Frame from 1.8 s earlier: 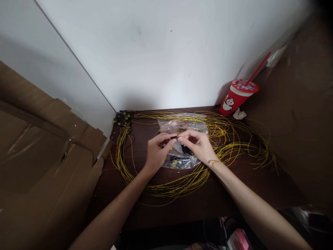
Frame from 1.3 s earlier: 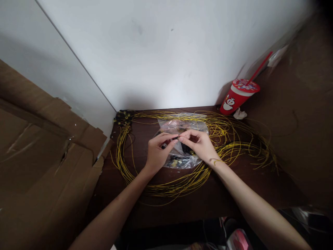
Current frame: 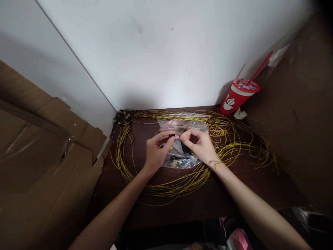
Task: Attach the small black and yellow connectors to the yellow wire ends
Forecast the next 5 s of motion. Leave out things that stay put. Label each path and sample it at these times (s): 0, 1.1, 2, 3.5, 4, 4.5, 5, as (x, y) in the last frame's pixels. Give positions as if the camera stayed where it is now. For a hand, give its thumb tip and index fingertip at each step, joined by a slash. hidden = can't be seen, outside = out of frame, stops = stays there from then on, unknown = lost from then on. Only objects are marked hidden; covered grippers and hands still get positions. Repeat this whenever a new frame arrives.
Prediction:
small black and yellow connector: (172, 135) (173, 137) (175, 138) (178, 141) (177, 142) (176, 142) (175, 138)
left hand: (175, 138)/(176, 133) (177, 139)/(176, 135) (179, 142)/(179, 136) (179, 143)/(183, 138) (177, 143)/(181, 139) (177, 143)/(180, 141) (176, 140)/(178, 135)

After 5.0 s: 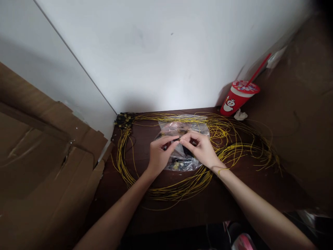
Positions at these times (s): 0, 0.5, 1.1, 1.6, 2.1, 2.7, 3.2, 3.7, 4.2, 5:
right hand: (181, 140)/(181, 142) (181, 139)/(184, 136) (180, 140)/(187, 141) (180, 139)/(181, 140) (181, 139)/(180, 139) (182, 137)/(182, 140) (183, 138)/(183, 140) (183, 139)/(182, 142) stops

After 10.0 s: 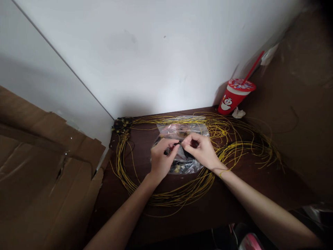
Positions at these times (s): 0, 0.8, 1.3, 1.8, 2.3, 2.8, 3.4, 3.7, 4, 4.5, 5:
right hand: (184, 145)/(185, 147) (184, 146)/(185, 148) (183, 145)/(184, 148) (184, 146)/(186, 149) (184, 145)/(185, 149) (181, 143)/(180, 146) (180, 145)/(178, 147) (183, 143)/(183, 147) (182, 143)/(183, 147) (185, 144)/(186, 146) (186, 144)/(187, 148)

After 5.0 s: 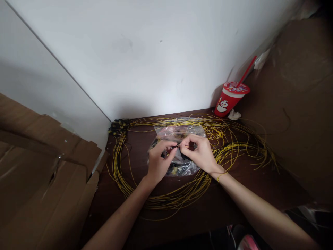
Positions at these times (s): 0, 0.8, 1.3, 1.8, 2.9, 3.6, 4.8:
right hand: (183, 146)/(184, 150) (183, 148)/(183, 150) (182, 148)/(183, 150) (182, 147)/(182, 150) (180, 147)/(182, 151) (181, 143)/(180, 143) (182, 146)/(179, 145)

